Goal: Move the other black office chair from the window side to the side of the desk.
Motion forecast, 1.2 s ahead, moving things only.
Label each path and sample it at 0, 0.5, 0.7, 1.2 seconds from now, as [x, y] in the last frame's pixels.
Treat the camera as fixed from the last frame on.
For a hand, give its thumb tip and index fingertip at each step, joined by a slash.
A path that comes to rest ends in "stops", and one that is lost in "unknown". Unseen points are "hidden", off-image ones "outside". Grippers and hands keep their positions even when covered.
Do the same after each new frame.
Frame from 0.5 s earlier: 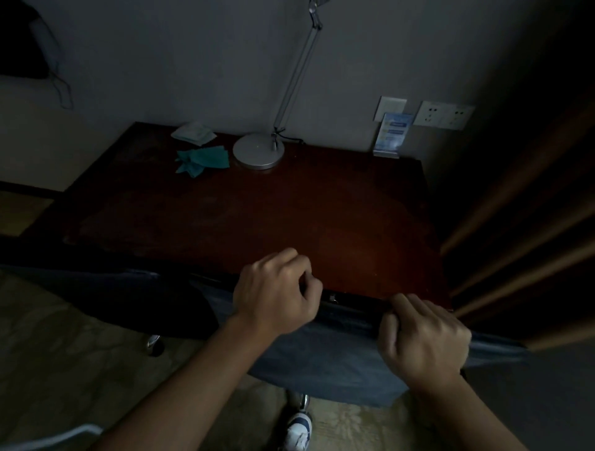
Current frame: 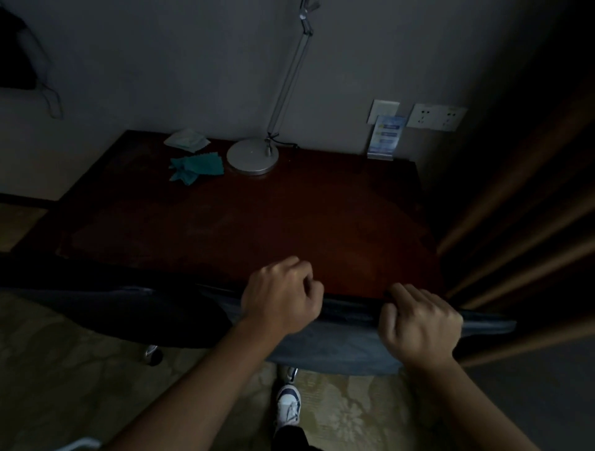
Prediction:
black office chair: [344, 335] [342, 351] [342, 351] [350, 359]
right hand: [399, 297]/[398, 312] [398, 307]/[401, 324] [396, 307]/[399, 323] [394, 308]/[399, 328]

